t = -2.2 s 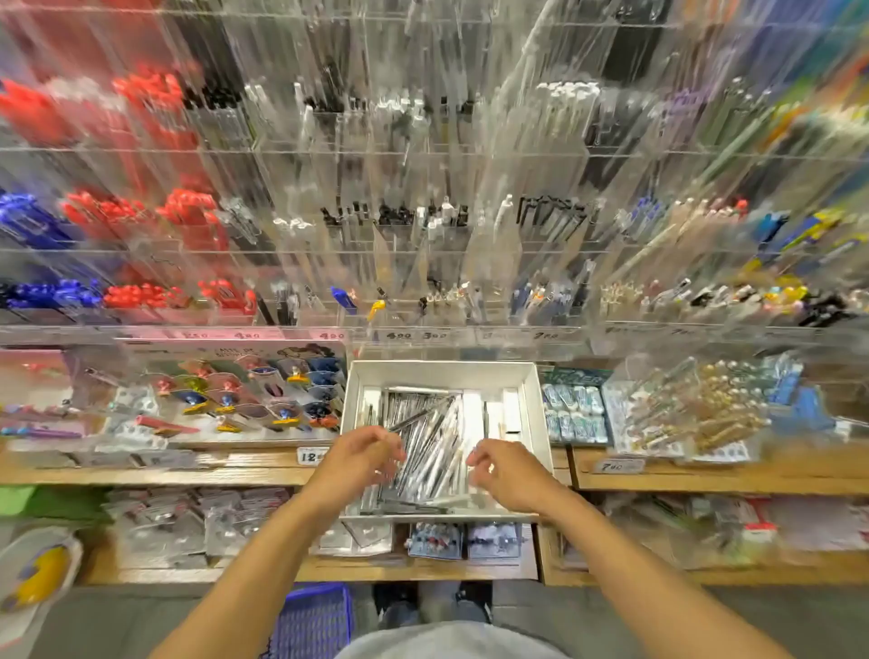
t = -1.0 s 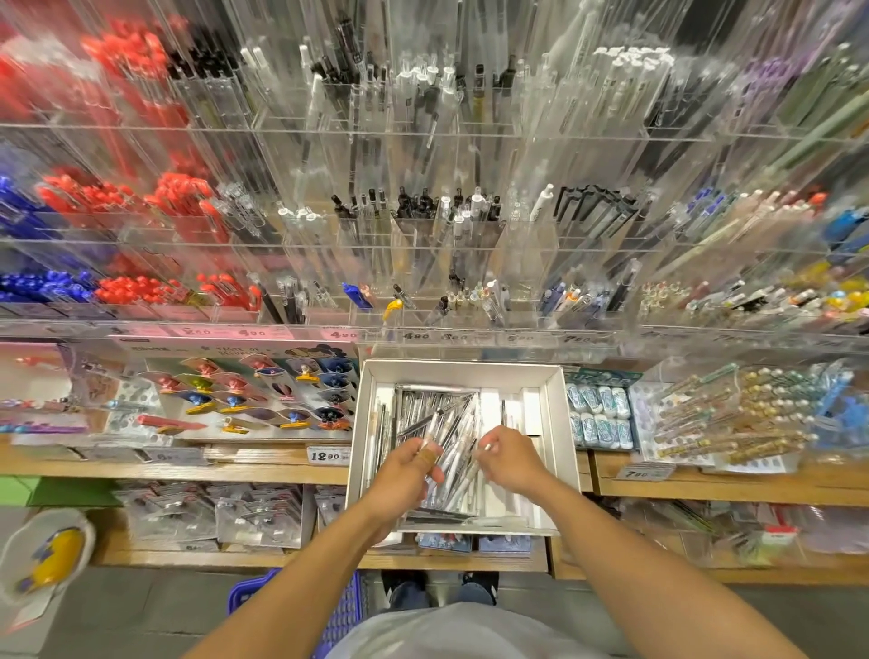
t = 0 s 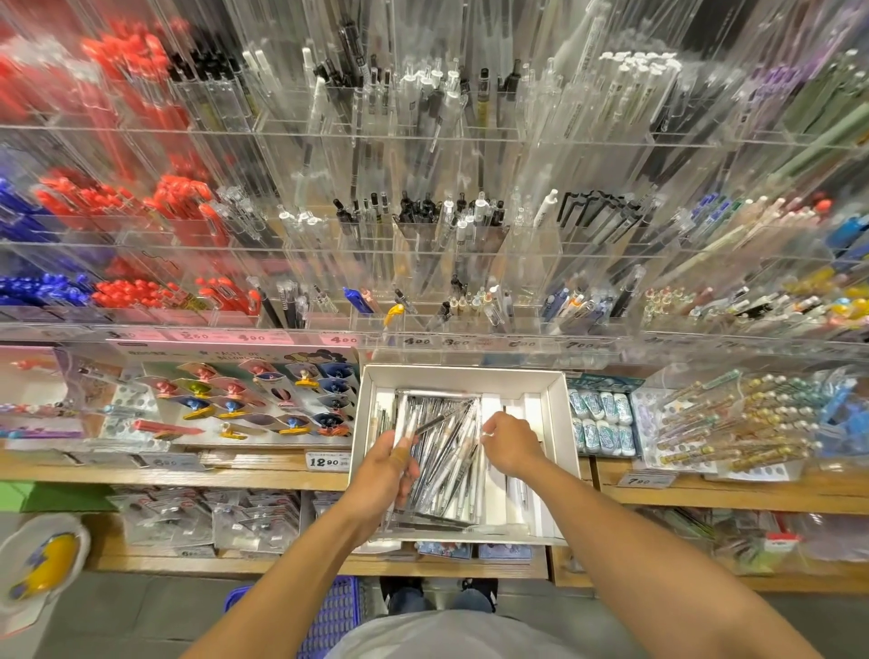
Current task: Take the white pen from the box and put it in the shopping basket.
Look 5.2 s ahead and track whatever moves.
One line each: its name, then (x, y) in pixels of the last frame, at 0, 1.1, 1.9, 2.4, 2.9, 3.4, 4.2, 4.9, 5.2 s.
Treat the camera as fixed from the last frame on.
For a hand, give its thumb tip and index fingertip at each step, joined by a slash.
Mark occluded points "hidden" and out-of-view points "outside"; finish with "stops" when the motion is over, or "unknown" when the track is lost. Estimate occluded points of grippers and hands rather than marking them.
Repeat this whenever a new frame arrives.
left hand: (408, 437)/(414, 432) (432, 445)/(427, 457) (424, 432)/(421, 455) (438, 440)/(430, 455) (423, 447)/(413, 451) (442, 442)/(411, 429) (437, 442)/(391, 426) (437, 436)/(423, 448) (428, 434)/(419, 455)
right hand: (486, 435)/(484, 431) (468, 429)/(467, 413) (471, 435)/(471, 432) (461, 411)/(458, 406) (461, 446)/(466, 447) (471, 392)/(470, 391) (478, 407)/(481, 402) (477, 424)/(479, 413) (474, 441)/(477, 427)

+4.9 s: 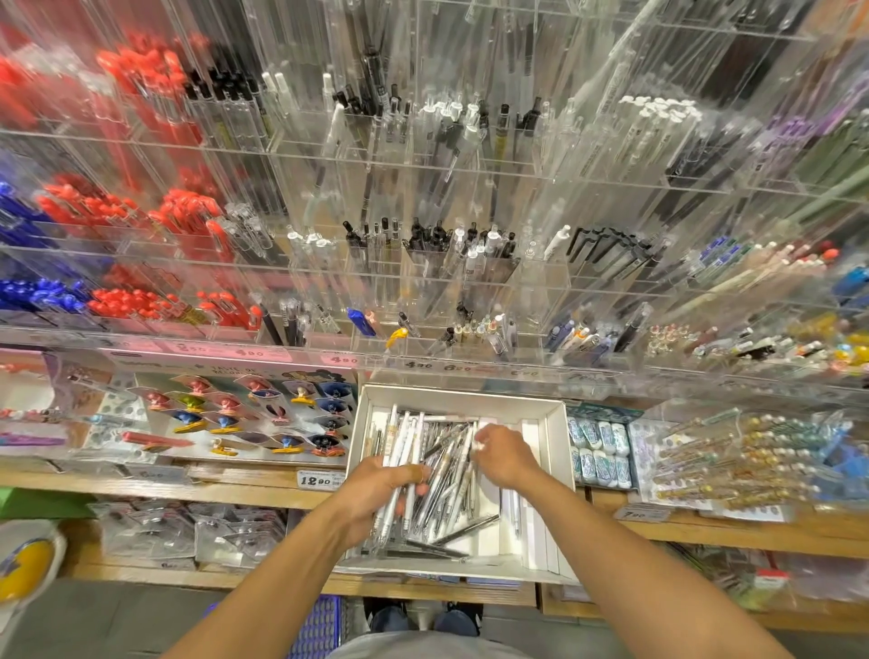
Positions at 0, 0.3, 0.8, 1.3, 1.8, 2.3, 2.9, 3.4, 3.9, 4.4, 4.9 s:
bunch of white pens: (398, 472) (396, 472) (395, 473) (401, 468) (390, 474) (390, 473) (396, 474) (381, 483) (367, 491) (393, 494) (386, 496)
left hand: (435, 465)/(418, 473) (425, 460)/(415, 482) (425, 471)/(410, 474) (443, 471)/(419, 458) (428, 466)/(405, 456) (422, 465)/(392, 451) (431, 490)/(423, 465) (413, 488)/(409, 465) (403, 482)/(400, 474) (428, 482)/(424, 486) (421, 485)/(402, 479)
right hand: (473, 449)/(476, 437) (469, 465)/(473, 451) (465, 452)/(463, 446) (456, 424)/(452, 416) (470, 479)/(463, 478) (460, 446)/(463, 451) (405, 456)/(415, 446) (447, 422)/(443, 418) (457, 429)/(454, 426) (421, 464)/(417, 461) (456, 463)/(452, 450)

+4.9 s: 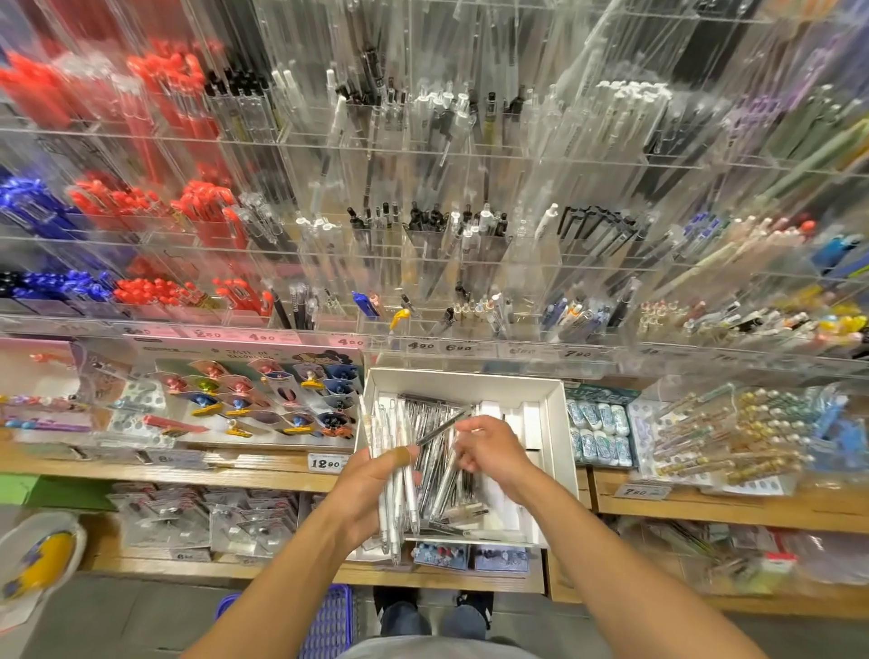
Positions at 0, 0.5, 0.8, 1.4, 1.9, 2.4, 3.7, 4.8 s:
bunch of white pens: (392, 469) (371, 475) (367, 478) (381, 484) (408, 479) (395, 481) (365, 489) (302, 608)
left hand: (425, 455)/(407, 455) (398, 469)/(408, 469) (398, 472)/(402, 470) (413, 480)/(412, 476) (446, 485)/(448, 467) (427, 482)/(417, 466) (399, 484)/(396, 471) (333, 574)/(340, 568)
right hand: (459, 441)/(455, 430) (450, 443)/(464, 438) (446, 442)/(461, 455) (451, 429)/(456, 424) (441, 437)/(441, 432) (510, 526)/(494, 527) (471, 509)/(482, 497) (397, 454)/(390, 467)

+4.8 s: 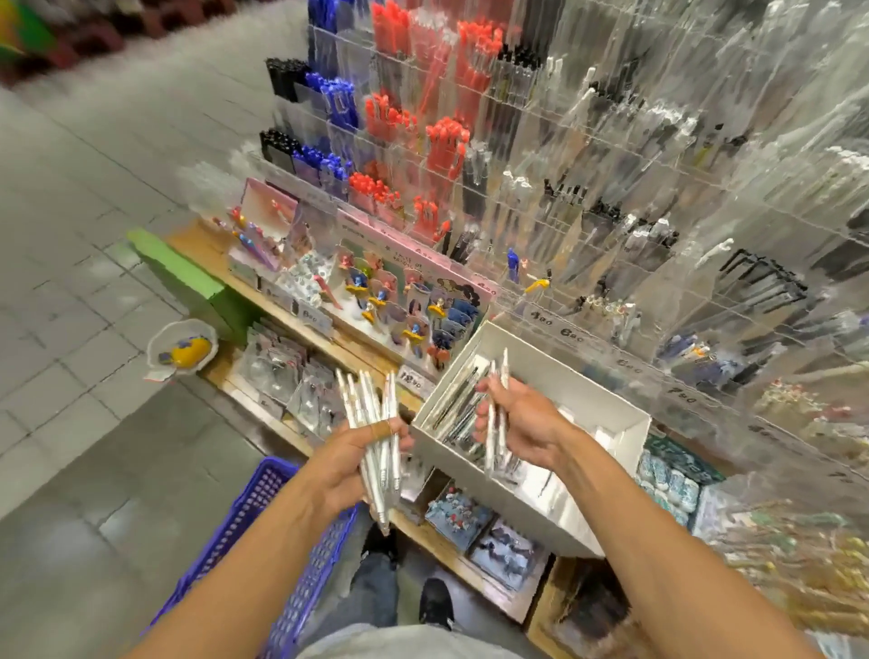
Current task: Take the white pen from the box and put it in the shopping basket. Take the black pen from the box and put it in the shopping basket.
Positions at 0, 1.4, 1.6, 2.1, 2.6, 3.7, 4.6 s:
bunch of white pens: (373, 439) (215, 656) (232, 646) (235, 620) (224, 605) (149, 619) hidden
left hand: (403, 431)/(408, 432) (226, 639)/(224, 633) (240, 632)/(234, 629) (243, 622)/(237, 627) (228, 613)/(213, 623) (146, 637)/(154, 628) (306, 387)/(322, 392)
right hand: (485, 383)/(473, 392) (234, 634)/(233, 628) (251, 616)/(245, 614) (264, 594)/(261, 583) (245, 595)/(240, 585) (212, 558)/(209, 567) (430, 427)/(405, 427)

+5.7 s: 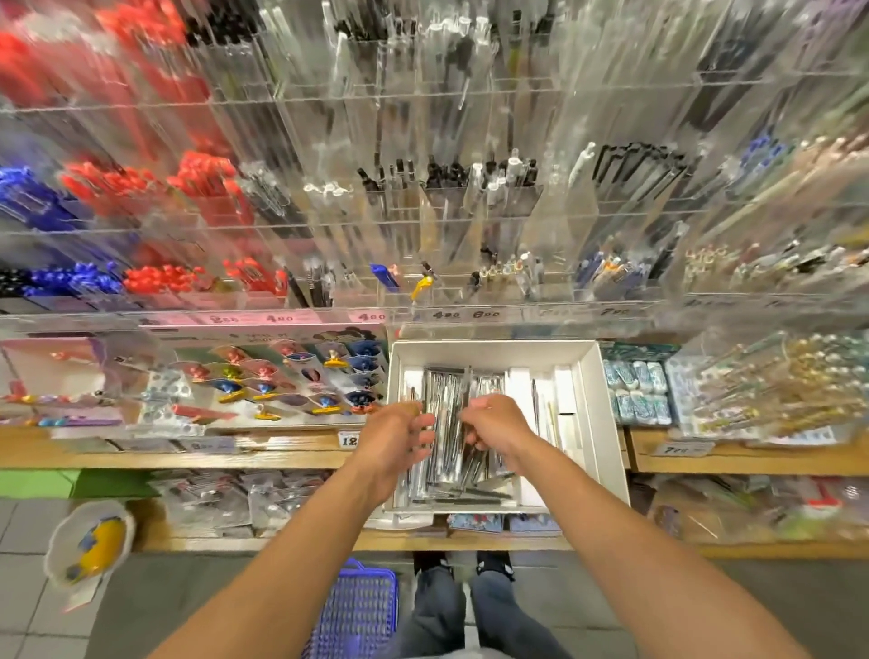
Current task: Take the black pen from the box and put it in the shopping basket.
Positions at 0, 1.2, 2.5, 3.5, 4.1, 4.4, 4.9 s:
bunch of black pens: (462, 419) (436, 444) (438, 457) (427, 455) (416, 460) (416, 460) (425, 455)
left hand: (413, 412)/(423, 406) (440, 396)/(441, 397) (441, 409)/(449, 413) (432, 409)/(438, 410) (431, 407)/(426, 415) (428, 408)/(430, 416) (447, 399)/(427, 409)
right hand: (459, 413)/(461, 415) (453, 424)/(460, 408) (553, 429)/(545, 439) (492, 423)/(496, 430) (486, 430)/(486, 444) (478, 434)/(480, 441) (434, 455)/(438, 451)

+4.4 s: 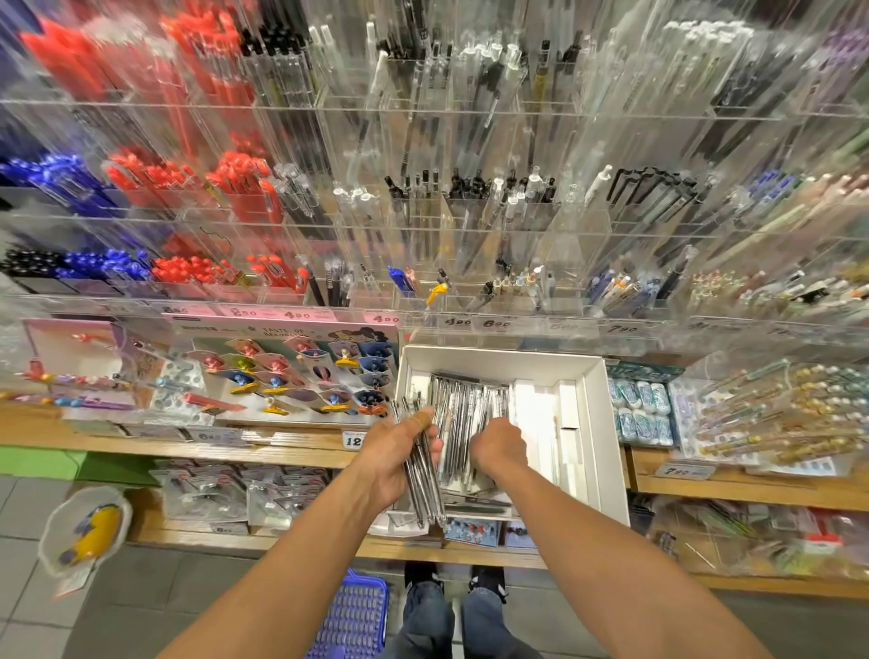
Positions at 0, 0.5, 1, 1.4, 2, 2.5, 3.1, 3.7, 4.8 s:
bunch of black pens: (420, 462) (429, 458) (411, 461) (414, 460) (413, 462) (404, 467) (414, 465) (390, 462) (385, 463)
left hand: (434, 412)/(435, 419) (454, 403)/(433, 413) (426, 417)/(427, 422) (430, 418)/(433, 421) (442, 419)/(424, 415) (422, 427)/(421, 428) (437, 405)/(432, 418) (406, 424)/(411, 427) (406, 417)/(395, 420)
right hand: (480, 442)/(482, 449) (438, 457)/(442, 453) (472, 439)/(479, 440) (470, 440)/(470, 451) (426, 455)/(435, 445) (466, 455)/(463, 452) (427, 454)/(431, 441) (461, 443)/(466, 451) (406, 448)/(412, 459)

